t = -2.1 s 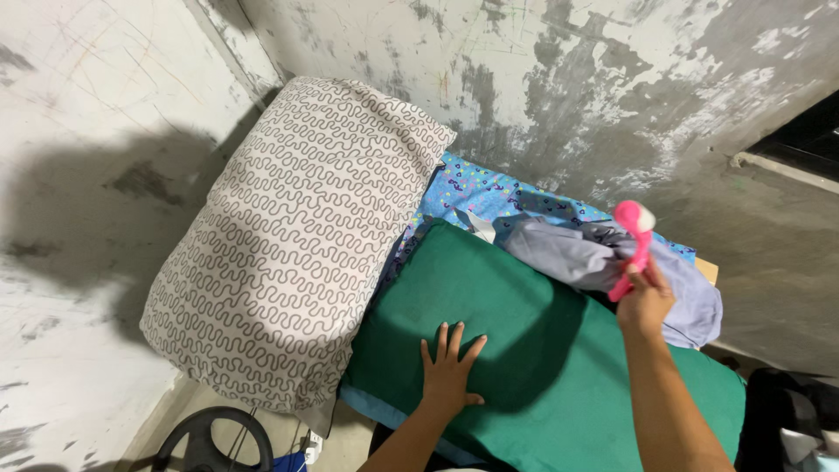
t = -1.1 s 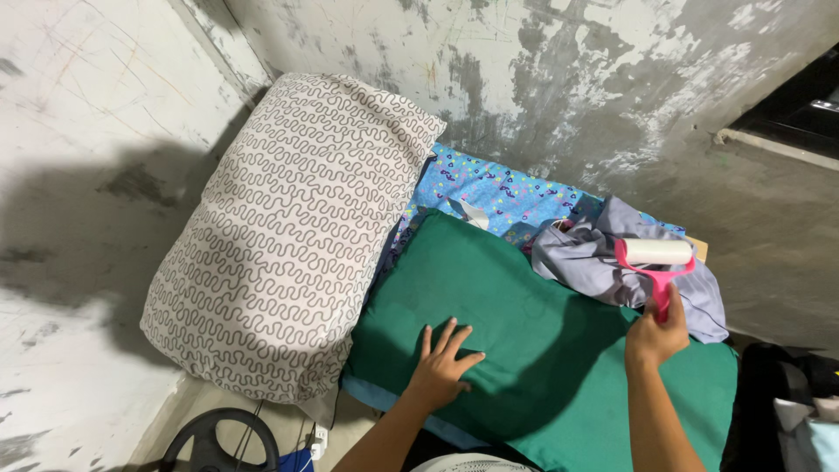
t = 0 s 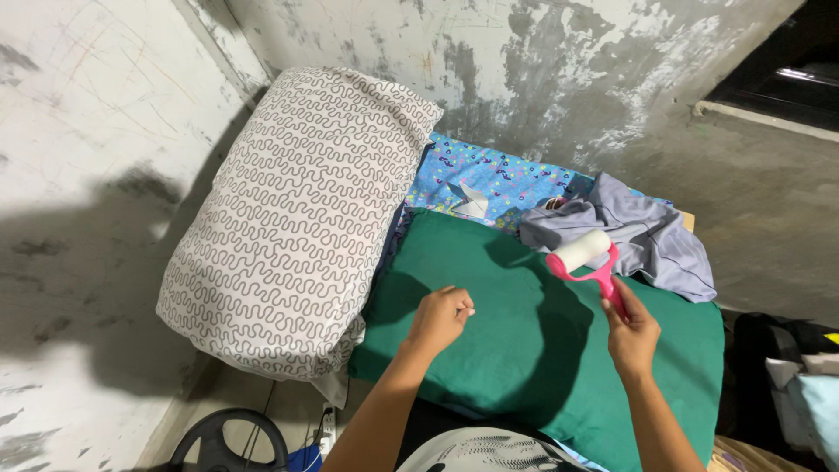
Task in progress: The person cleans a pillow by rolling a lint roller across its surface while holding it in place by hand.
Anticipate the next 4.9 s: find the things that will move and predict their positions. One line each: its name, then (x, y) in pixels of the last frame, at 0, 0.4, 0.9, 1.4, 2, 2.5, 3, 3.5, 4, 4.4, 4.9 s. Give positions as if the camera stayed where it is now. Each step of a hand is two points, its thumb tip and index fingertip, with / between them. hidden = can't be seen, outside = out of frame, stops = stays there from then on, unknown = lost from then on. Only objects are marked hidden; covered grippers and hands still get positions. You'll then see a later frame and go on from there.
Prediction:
pink lint roller: (587, 262) (544, 279) (467, 239) (493, 244) (450, 221) (488, 239) (483, 241) (498, 251) (531, 270) (558, 285) (521, 279)
left hand: (475, 308)/(469, 305) (487, 363)/(492, 303) (481, 370)/(483, 308) (480, 366)/(484, 306) (480, 366)/(483, 303) (480, 366)/(483, 305) (479, 365)/(482, 305) (478, 365)/(483, 304) (486, 335)/(476, 291) (461, 325)/(438, 274) (460, 330)/(425, 272)
right hand: (605, 300)/(617, 279) (575, 299)/(572, 275) (494, 252)/(486, 234) (526, 255)/(517, 237) (478, 229)/(467, 212) (523, 243)/(508, 227) (514, 250)/(504, 234) (529, 264)/(517, 243) (564, 287)/(553, 266) (595, 300)/(585, 277) (553, 294)/(544, 271)

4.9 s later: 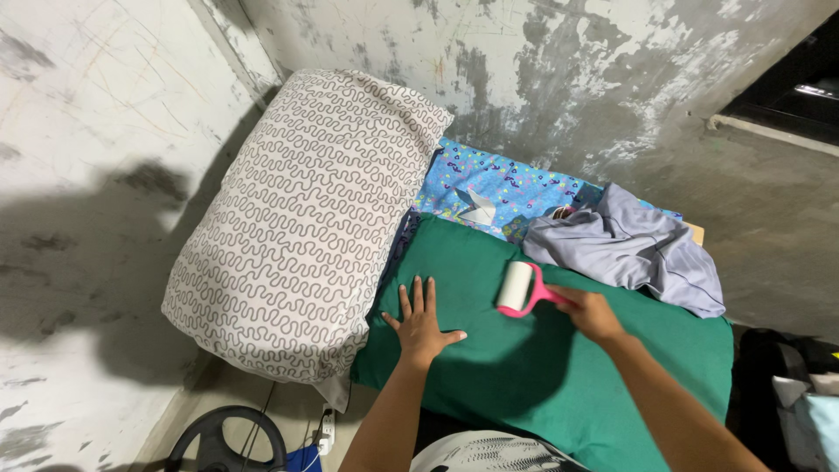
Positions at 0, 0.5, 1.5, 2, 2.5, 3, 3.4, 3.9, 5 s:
pink lint roller: (527, 291) (513, 285) (511, 290) (539, 301) (487, 282) (551, 315) (487, 288) (561, 325) (522, 312)
right hand: (558, 307)/(550, 284) (544, 305)/(536, 283) (545, 308)/(535, 286) (571, 316)/(561, 294) (518, 302)/(508, 278) (586, 333)/(577, 311) (520, 309)/(511, 287) (597, 344)/(588, 321) (554, 332)/(544, 309)

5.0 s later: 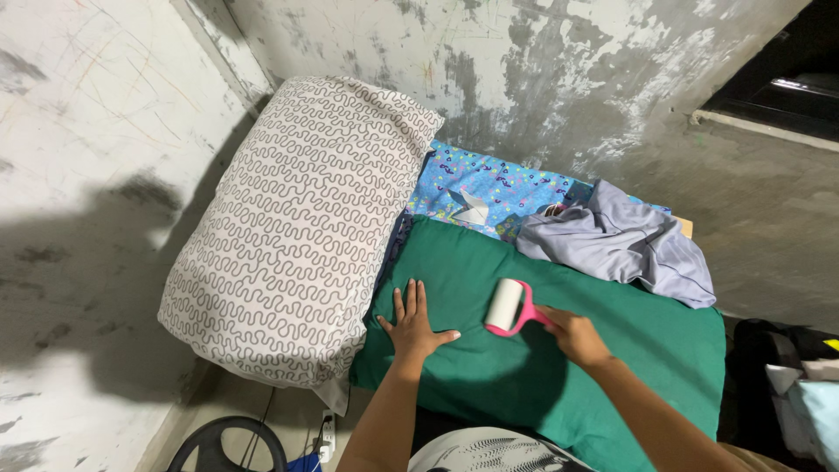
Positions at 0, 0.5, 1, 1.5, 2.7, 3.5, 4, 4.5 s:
pink lint roller: (515, 308) (509, 307) (521, 316) (433, 274) (412, 253) (518, 312) (437, 256) (499, 298)
left hand: (456, 340)/(419, 283) (456, 341)/(418, 283) (453, 344)/(413, 285) (449, 343)/(399, 292) stops
right hand: (547, 327)/(537, 304) (543, 330)/(534, 305) (555, 338)/(544, 314) (461, 294)/(451, 272) (436, 272)/(425, 252) (557, 335)/(541, 310) (467, 274)/(453, 252) (540, 326)/(521, 301)

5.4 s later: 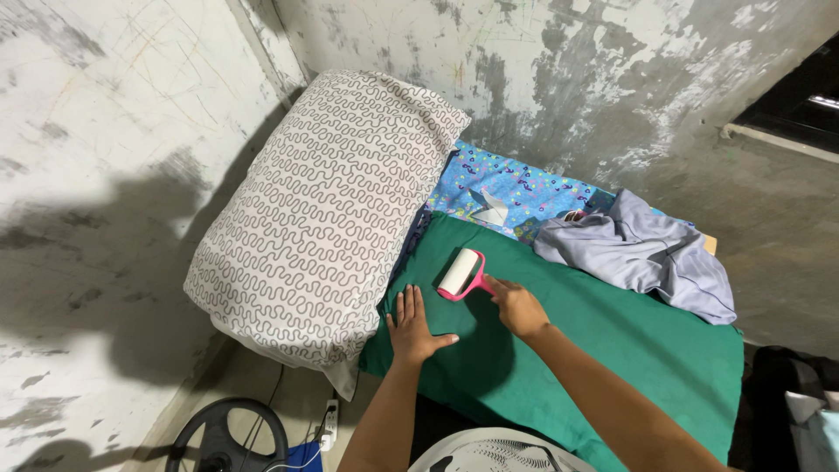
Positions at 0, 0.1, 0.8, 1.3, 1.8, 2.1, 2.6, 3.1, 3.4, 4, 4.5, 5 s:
pink lint roller: (467, 275) (471, 279) (522, 304) (484, 275) (494, 276) (498, 280) (505, 304) (573, 346) (574, 346) (486, 287) (575, 342) (472, 285)
left hand: (456, 341)/(414, 288) (455, 342)/(414, 288) (457, 343)/(415, 288) (457, 337)/(416, 286) (451, 275)/(443, 268) (482, 278)/(459, 259) (460, 286)/(443, 272) (476, 340)/(459, 289) (461, 327)/(440, 291) (436, 319)/(424, 291) stops
right hand: (499, 299)/(487, 275) (508, 306)/(491, 281) (565, 328)/(546, 302) (516, 297)/(504, 273) (526, 306)/(521, 283) (528, 313)/(522, 289) (535, 337)/(534, 307) (605, 372)/(610, 345) (608, 357)/(620, 373) (505, 294)/(517, 301) (607, 351)/(612, 365) (494, 294)/(505, 306)

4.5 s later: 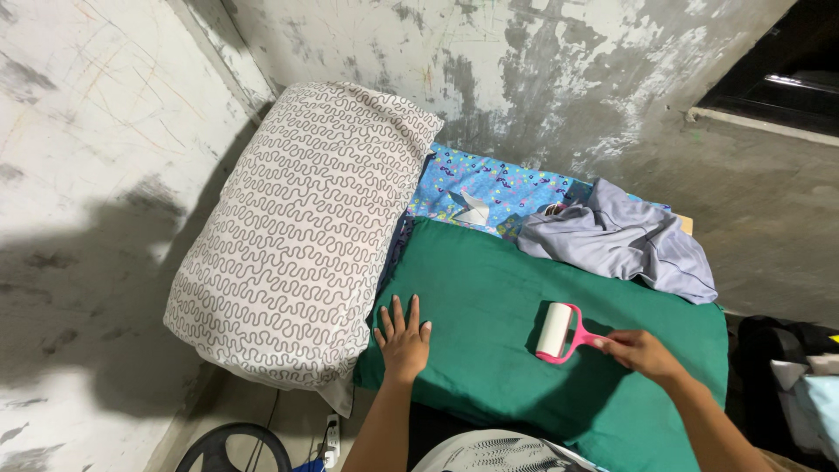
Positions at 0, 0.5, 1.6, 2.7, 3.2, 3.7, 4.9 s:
pink lint roller: (565, 334) (460, 288) (446, 292) (455, 299) (541, 344) (439, 293) (419, 292)
left hand: (428, 324)/(414, 297) (428, 322)/(413, 295) (424, 323)/(409, 295) (425, 323)/(412, 295) (427, 323)/(415, 297) (424, 335)/(387, 302) (400, 326)/(383, 301)
right hand: (596, 341)/(603, 354) (482, 295)/(494, 305) (467, 305)/(479, 312) (477, 308)/(488, 315) (574, 359)/(570, 366) (459, 304)/(474, 314) (436, 302)/(453, 308)

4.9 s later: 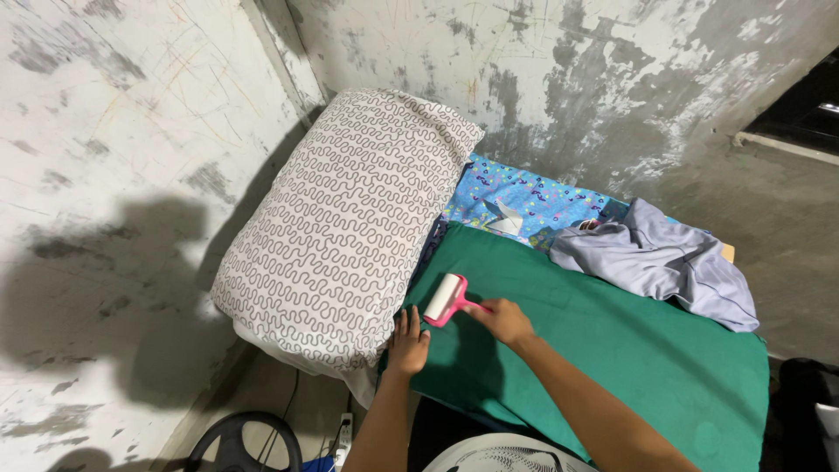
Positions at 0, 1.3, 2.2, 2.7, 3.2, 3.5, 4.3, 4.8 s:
pink lint roller: (451, 300) (464, 315) (444, 319) (556, 388) (441, 324) (509, 364) (420, 338) (499, 383)
left hand: (428, 332)/(412, 307) (431, 342)/(419, 314) (424, 345)/(413, 311) (427, 342)/(418, 308) (407, 335)/(391, 310) (417, 340)/(392, 330) (399, 333)/(392, 331) (412, 329)/(396, 330)
right hand: (468, 311)/(483, 320) (484, 328)/(498, 342) (465, 331)/(476, 341) (587, 404)/(598, 407) (464, 339)/(477, 345) (535, 383)/(546, 388) (434, 354)/(453, 355) (516, 410)/(530, 404)

